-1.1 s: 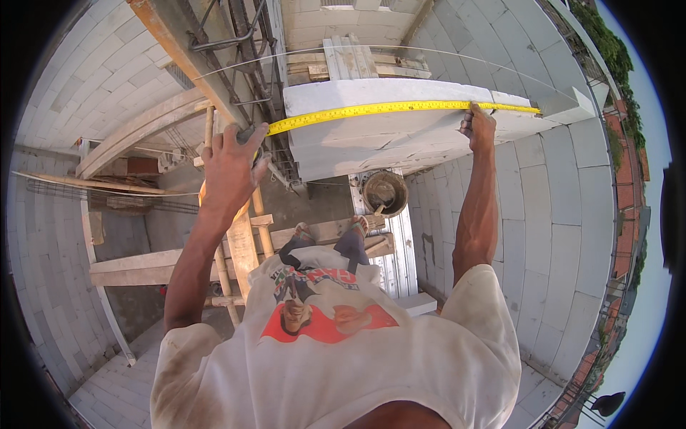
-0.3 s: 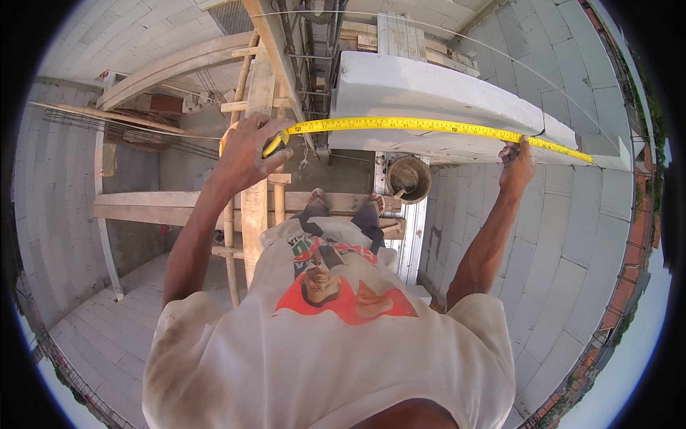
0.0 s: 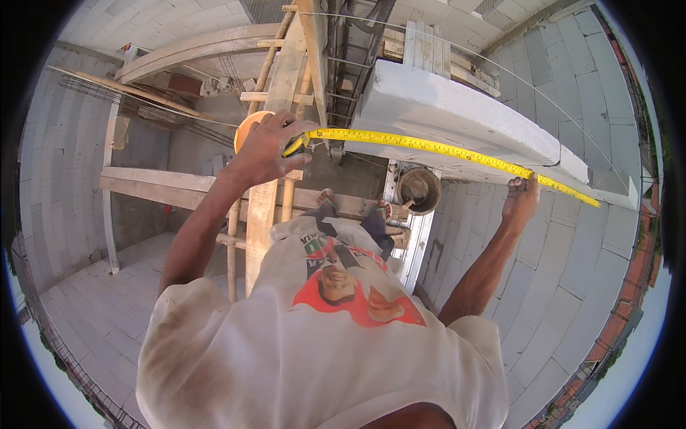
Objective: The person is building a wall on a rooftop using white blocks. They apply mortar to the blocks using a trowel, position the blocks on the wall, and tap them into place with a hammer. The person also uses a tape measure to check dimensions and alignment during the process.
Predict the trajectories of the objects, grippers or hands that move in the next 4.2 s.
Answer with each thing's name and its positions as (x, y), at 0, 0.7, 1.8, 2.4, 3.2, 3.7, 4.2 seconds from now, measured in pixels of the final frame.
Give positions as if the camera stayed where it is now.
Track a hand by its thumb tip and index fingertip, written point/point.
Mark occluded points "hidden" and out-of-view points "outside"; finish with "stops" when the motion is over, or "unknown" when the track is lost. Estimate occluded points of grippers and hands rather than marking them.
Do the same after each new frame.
yellow tape measure: (296, 145) (317, 200) (331, 191) (352, 193) (262, 147) (262, 147) hidden
left hand: (301, 161)/(313, 127) (323, 217)/(326, 181) (334, 183)/(329, 186) (348, 249)/(324, 241) (352, 250)/(331, 256) (338, 228)/(324, 230) (336, 237)/(325, 217)
right hand: (534, 175)/(529, 171) (374, 191)/(370, 189) (328, 209)/(337, 180) (351, 195)/(357, 193) (277, 157)/(283, 151) (419, 213)/(419, 214) (403, 256)/(405, 254)

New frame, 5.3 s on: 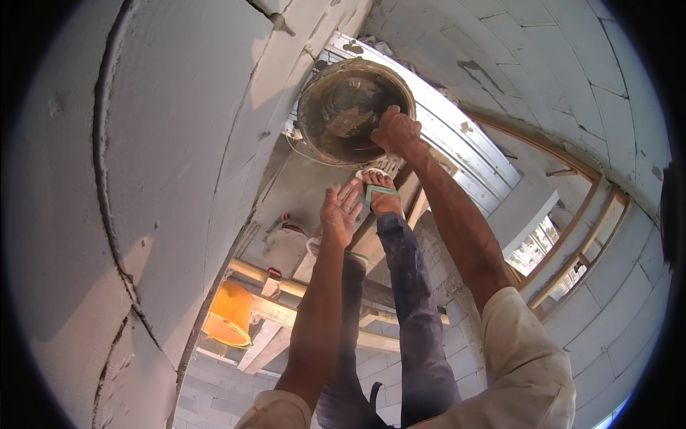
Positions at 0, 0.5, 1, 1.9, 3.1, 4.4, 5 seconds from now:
dark mortar bucket: (354, 113) (358, 99) (360, 258) outside outside hidden hidden
mason's trowel: (367, 121) (431, 148) (417, 227) hidden hidden hidden hidden
left hand: (326, 186)/(338, 184) (344, 135)/(337, 131) (336, 295)/(319, 274) outside outside outside outside
right hand: (372, 134)/(393, 117) (435, 183)/(453, 166) (437, 242)/(442, 233) unknown

